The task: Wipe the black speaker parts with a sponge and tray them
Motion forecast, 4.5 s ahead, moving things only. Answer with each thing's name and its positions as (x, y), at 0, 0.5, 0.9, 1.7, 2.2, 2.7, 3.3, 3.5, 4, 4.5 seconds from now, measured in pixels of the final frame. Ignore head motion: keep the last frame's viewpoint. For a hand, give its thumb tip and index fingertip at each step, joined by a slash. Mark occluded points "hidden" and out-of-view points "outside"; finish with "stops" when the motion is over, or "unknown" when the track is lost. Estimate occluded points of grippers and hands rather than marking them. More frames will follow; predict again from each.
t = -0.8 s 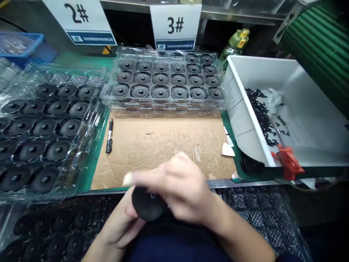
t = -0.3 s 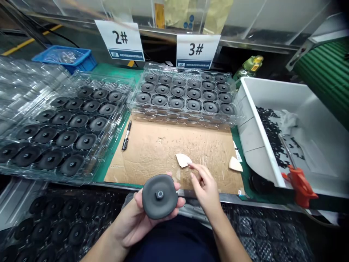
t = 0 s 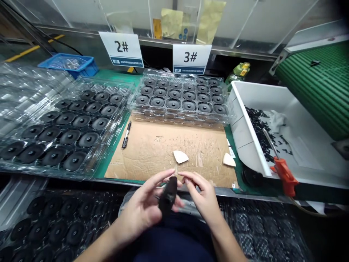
round black speaker part: (168, 196) (179, 233) (168, 232) (178, 176) (172, 175) (176, 178) (176, 174) (178, 171) hidden hidden
left hand: (160, 210)/(171, 173) (185, 256)/(174, 193) outside/(172, 186) (180, 193)/(175, 156) (174, 190)/(174, 159) (176, 194)/(179, 164) (178, 189)/(170, 154) (182, 184)/(170, 151) unknown
right hand: (187, 180)/(179, 175) (198, 240)/(194, 222) (181, 245)/(177, 235) (192, 185)/(189, 173) (185, 181)/(181, 173) (187, 183)/(187, 183) (194, 177)/(192, 176) (197, 181)/(192, 172) (240, 211)/(242, 222) (252, 211)/(254, 213)

